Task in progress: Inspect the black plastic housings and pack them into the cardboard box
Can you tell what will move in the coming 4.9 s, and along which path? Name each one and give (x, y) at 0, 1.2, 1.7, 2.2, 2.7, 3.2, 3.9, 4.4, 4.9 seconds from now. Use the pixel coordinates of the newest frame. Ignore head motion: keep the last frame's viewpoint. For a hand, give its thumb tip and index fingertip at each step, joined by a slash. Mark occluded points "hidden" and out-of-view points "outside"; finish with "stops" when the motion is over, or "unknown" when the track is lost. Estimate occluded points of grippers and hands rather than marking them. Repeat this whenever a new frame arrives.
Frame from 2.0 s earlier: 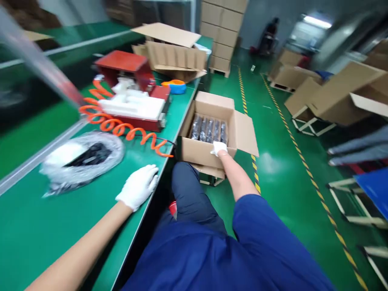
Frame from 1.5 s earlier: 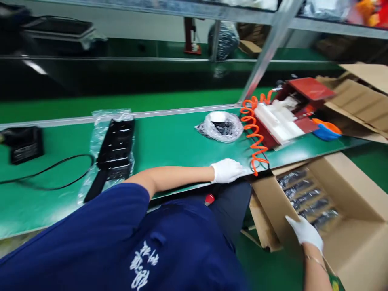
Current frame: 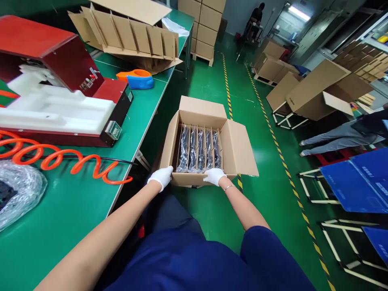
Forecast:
bagged black plastic housing: (184, 149) (184, 149) (184, 149) (183, 148) (190, 152) (173, 169) (171, 163) (167, 159) (166, 163)
right hand: (203, 180)/(205, 178) (229, 168)/(230, 167) (212, 154)/(212, 150) (178, 155)/(182, 151) (197, 151)/(199, 143) (187, 171)/(187, 159) (182, 170)/(185, 158) (200, 149)/(197, 147) (190, 152)/(193, 151)

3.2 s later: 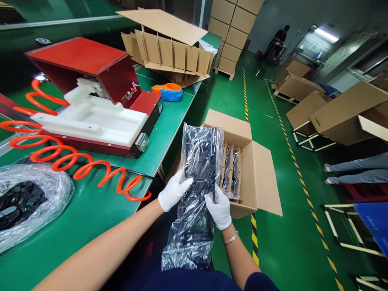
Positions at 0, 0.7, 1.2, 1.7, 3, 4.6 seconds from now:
bagged black plastic housing: (195, 192) (194, 185) (191, 181) (188, 184) (190, 180) (207, 165)
left hand: (194, 177)/(195, 162) (188, 171)/(192, 159) (183, 164)/(188, 157) (180, 161)/(182, 157) (185, 165)/(188, 157) (197, 184)/(197, 174)
right hand: (207, 194)/(208, 180) (202, 193)/(206, 178) (223, 170)/(217, 165) (207, 167)/(209, 166) (197, 175)/(195, 164) (214, 168)/(214, 161)

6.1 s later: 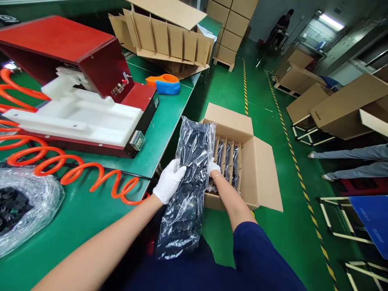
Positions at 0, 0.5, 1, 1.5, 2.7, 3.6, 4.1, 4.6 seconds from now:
bagged black plastic housing: (188, 184) (194, 178) (195, 177) (195, 178) (188, 170) (192, 176) (191, 173) (188, 172)
left hand: (186, 166)/(186, 162) (189, 171)/(188, 164) (189, 175)/(189, 166) (187, 174)/(187, 163) (182, 165)/(180, 156) (188, 172)/(185, 161) (184, 169)/(181, 159) (181, 166)/(179, 157)
right hand: (200, 161)/(205, 159) (209, 173)/(207, 160) (207, 178)/(206, 166) (207, 178)/(205, 166) (217, 183)/(210, 174) (206, 173)/(205, 158) (204, 188)/(199, 175) (189, 208)/(183, 196)

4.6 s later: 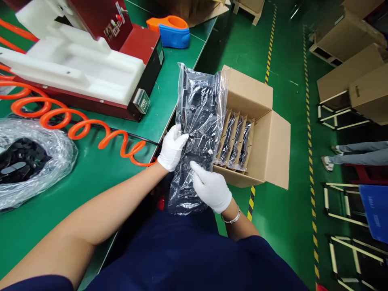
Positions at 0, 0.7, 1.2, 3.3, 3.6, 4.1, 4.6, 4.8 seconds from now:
bagged black plastic housing: (196, 141) (207, 140) hidden hidden hidden hidden hidden hidden
bagged black plastic housing: hidden hidden hidden (213, 147) (210, 149) (209, 150) (209, 152) (208, 155)
left hand: (189, 133)/(187, 124) (190, 130)/(188, 122) (200, 138)/(196, 129) (208, 149)/(208, 135) (207, 147)/(208, 138) stops
right hand: (196, 175)/(190, 164) (212, 149)/(215, 135) unknown

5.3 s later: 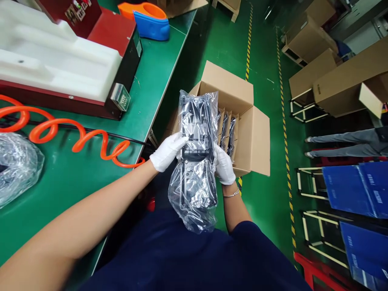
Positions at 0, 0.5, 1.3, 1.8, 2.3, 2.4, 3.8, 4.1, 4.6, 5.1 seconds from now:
bagged black plastic housing: (197, 155) (215, 134) (211, 135) (206, 132) (206, 133) (206, 133) hidden hidden hidden hidden
bagged black plastic housing: hidden hidden hidden (215, 130) (215, 130) (215, 133) (199, 152) (194, 148) (194, 146) (201, 143)
left hand: (191, 136)/(196, 135) (196, 149)/(193, 135) (196, 155)/(195, 142) (192, 166)/(192, 157) (192, 166)/(192, 157) (191, 166)/(192, 157) (199, 150)/(197, 135) (194, 141)/(193, 130) stops
right hand: (210, 149)/(206, 140) (222, 136)/(224, 123) (215, 136)/(218, 125) (205, 135)/(207, 130) (209, 138)/(213, 136) (214, 138)/(216, 133) (207, 160)/(209, 143) (205, 162)/(206, 143) (206, 162)/(204, 146) (213, 156)/(211, 142)

